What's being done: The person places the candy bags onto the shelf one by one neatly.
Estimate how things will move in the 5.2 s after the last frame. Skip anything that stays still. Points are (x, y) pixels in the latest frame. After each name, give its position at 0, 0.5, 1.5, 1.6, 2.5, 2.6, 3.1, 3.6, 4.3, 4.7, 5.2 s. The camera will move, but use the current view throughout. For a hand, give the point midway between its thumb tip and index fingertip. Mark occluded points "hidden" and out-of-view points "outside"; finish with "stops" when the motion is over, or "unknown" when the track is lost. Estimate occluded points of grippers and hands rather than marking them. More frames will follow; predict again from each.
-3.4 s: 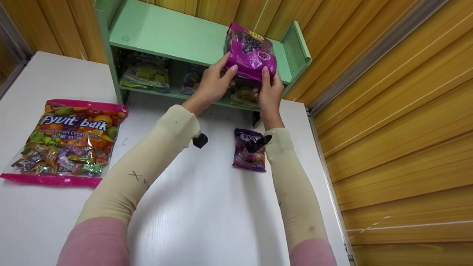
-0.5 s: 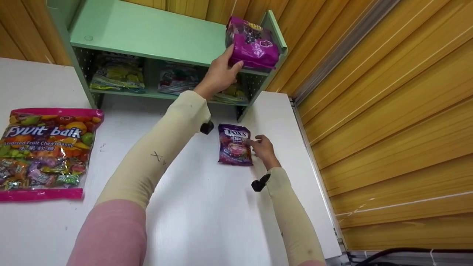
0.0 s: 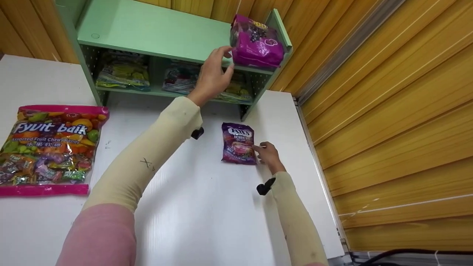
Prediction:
purple Fox's Berries candy bag: (239, 144) (239, 144) (239, 144) (239, 144) (236, 143) (235, 143) (235, 143) (234, 143) (231, 143) (229, 143) (226, 141)
left hand: (238, 59) (232, 81) (218, 120) (217, 124) (220, 148) (221, 149) (223, 151) (224, 152) (221, 149) stops
right hand: (260, 147) (258, 147) (254, 147) (253, 147) (251, 146) (250, 146) (250, 147) (248, 147) (245, 146) (243, 146) (240, 144)

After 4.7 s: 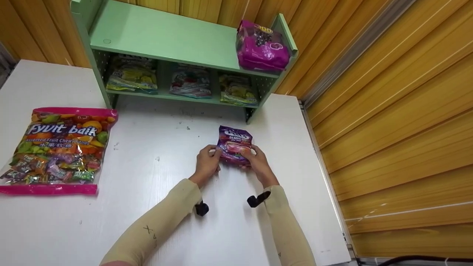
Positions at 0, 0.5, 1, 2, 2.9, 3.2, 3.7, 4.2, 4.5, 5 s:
purple Fox's Berries candy bag: (234, 146) (231, 143) (224, 135) (211, 118) (200, 85) (198, 73) (196, 60) (194, 51) (194, 49) (192, 44)
left hand: (224, 151) (223, 150) (215, 146) (198, 136) (187, 103) (186, 90) (186, 71) (185, 57) (185, 53) (183, 49)
right hand: (248, 149) (245, 146) (241, 139) (230, 124) (222, 92) (221, 79) (222, 64) (217, 59) (216, 60) (213, 56)

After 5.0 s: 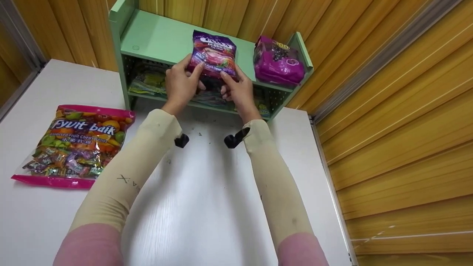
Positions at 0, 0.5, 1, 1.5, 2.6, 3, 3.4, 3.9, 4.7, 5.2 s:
purple Fox's Berries candy bag: (214, 55) (205, 51) (190, 48) (176, 44) (154, 37) (151, 36) stops
left hand: (205, 59) (197, 57) (192, 60) (178, 58) (154, 53) (151, 51) (157, 56) (152, 82) (87, 113) (59, 132)
right hand: (232, 67) (222, 62) (208, 60) (194, 57) (175, 53) (172, 54) (174, 55) (174, 76) (171, 110) (172, 122)

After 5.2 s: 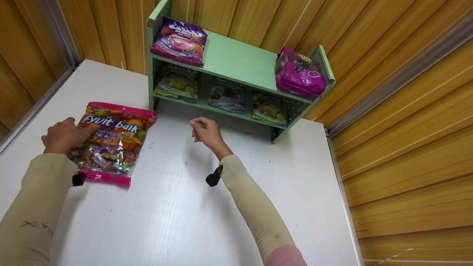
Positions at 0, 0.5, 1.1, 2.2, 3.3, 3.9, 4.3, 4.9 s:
large Fyvit baik fruit candy bag: (105, 142) (109, 142) (126, 149) (154, 153) (185, 156) (191, 157) stops
left hand: (89, 126) (95, 133) (113, 140) (141, 146) (169, 147) (170, 150) (173, 153) (176, 151)
right hand: (193, 125) (196, 132) (197, 138) (202, 152) (217, 157) (221, 161) (219, 159) (217, 157)

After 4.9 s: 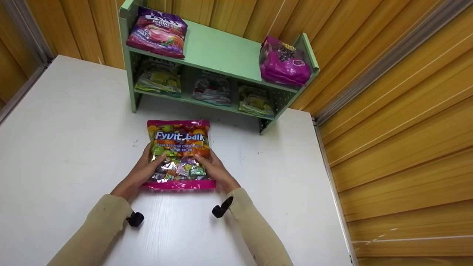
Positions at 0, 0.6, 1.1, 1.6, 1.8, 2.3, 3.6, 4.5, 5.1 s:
large Fyvit baik fruit candy bag: (179, 154) (181, 155) (184, 157) (187, 155) (189, 154) (193, 151) (208, 131) (216, 105) (221, 89)
left hand: (162, 148) (163, 149) (167, 152) (170, 152) (172, 150) (176, 148) unknown
right hand: (205, 151) (204, 155) (206, 157) (209, 157) (212, 156) (216, 156) (230, 145) (240, 120) (245, 99)

